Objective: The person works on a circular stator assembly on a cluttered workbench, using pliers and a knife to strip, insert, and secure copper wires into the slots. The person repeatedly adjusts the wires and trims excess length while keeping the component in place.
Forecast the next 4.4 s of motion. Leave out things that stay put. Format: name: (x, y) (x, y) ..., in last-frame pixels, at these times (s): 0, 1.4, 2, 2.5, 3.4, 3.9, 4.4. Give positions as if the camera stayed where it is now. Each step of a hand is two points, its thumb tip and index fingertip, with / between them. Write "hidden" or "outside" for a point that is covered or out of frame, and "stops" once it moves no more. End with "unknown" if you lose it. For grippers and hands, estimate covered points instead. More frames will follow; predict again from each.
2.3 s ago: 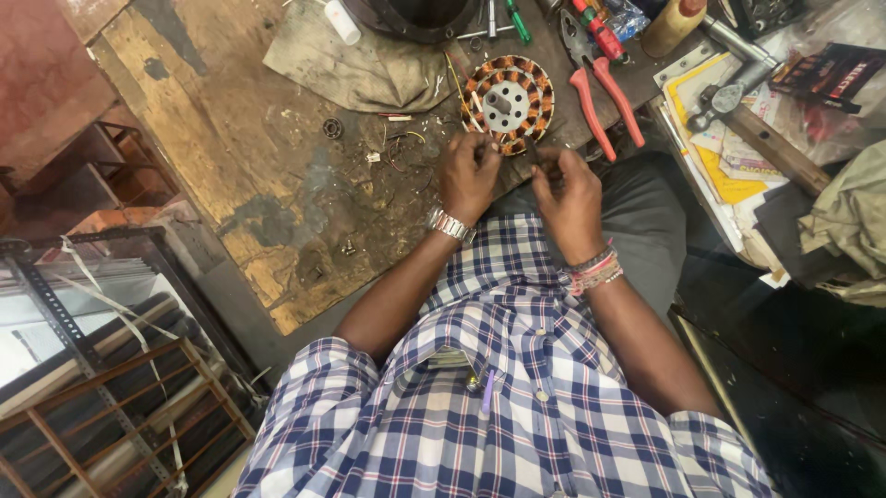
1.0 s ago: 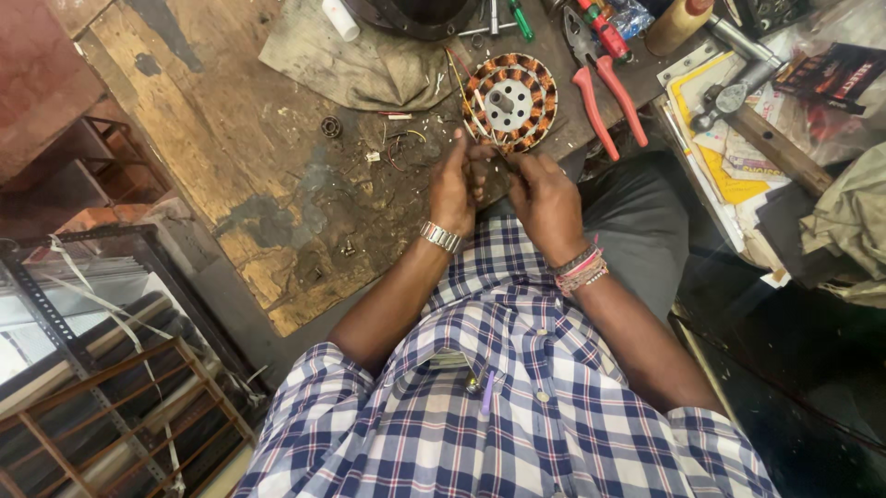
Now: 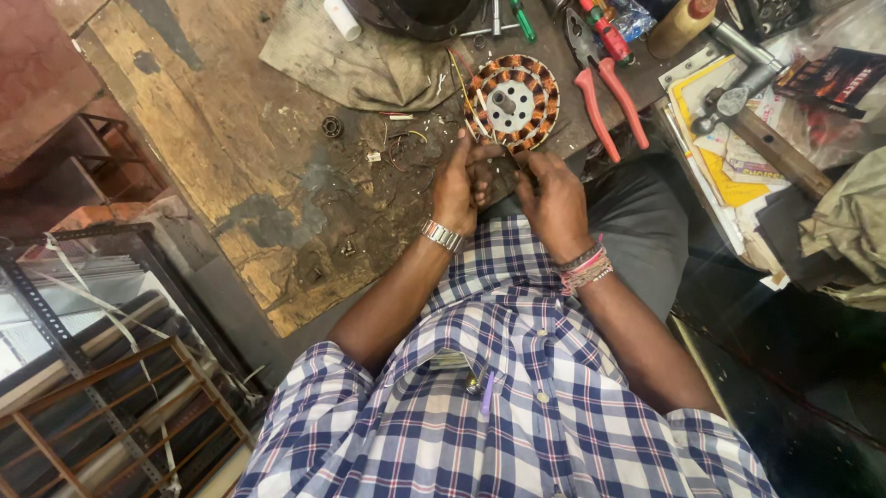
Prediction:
pink utility knife: (521, 165) (523, 160) hidden hidden hidden (590, 81) (586, 52)
left hand: (461, 133)/(498, 153) (481, 139)/(485, 128) (483, 139)/(496, 129) (478, 130)/(491, 121) (475, 116)/(487, 114) (497, 112)/(513, 70) (525, 118)/(525, 90)
right hand: (519, 175)/(519, 156) (530, 169)/(524, 152) (520, 146)/(513, 135) (514, 139)/(505, 128) (513, 125)/(502, 113) (587, 93)/(596, 86) (541, 134)/(542, 116)

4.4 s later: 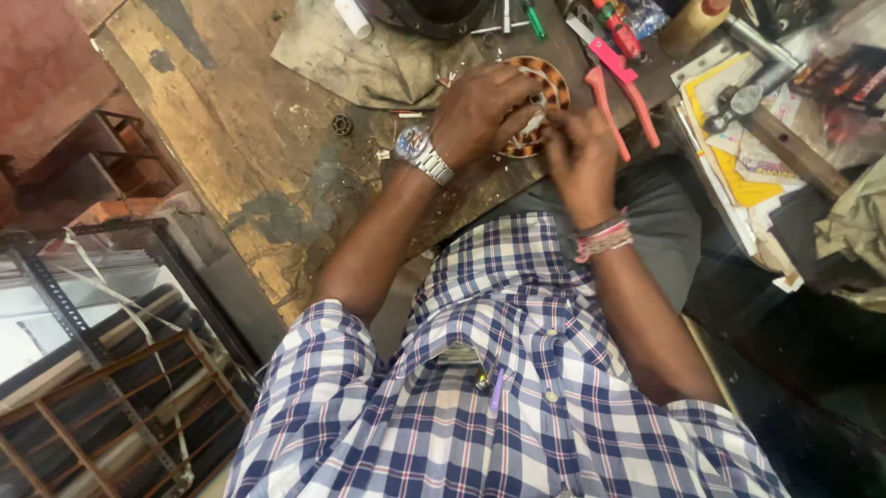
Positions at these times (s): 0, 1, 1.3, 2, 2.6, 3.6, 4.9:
round stator with copper windings: (525, 105) (519, 103) (517, 101) (516, 101) (512, 101) (510, 102) (505, 103)
left hand: (536, 111)/(536, 84) (524, 129)/(526, 123) (524, 132)/(527, 124) (524, 133)/(526, 125) (524, 131)/(524, 123) (515, 135)/(514, 128) (518, 131)/(516, 120)
right hand: (551, 129)/(552, 111) (548, 131)/(548, 120) (546, 129)/(547, 121) (539, 129)/(542, 119) (538, 119)/(546, 116) (553, 122)/(556, 119) (533, 120)/(536, 112)

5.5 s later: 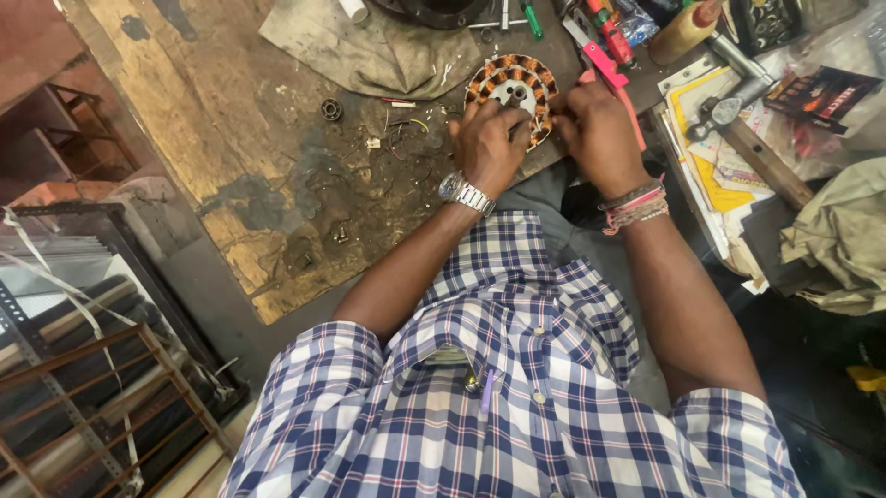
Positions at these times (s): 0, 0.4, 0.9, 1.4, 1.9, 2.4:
right hand: (557, 121)/(556, 105) (557, 125)/(542, 112) (557, 123)/(546, 111) (540, 115)/(556, 121) (543, 136)/(544, 119) (553, 125)/(556, 122)

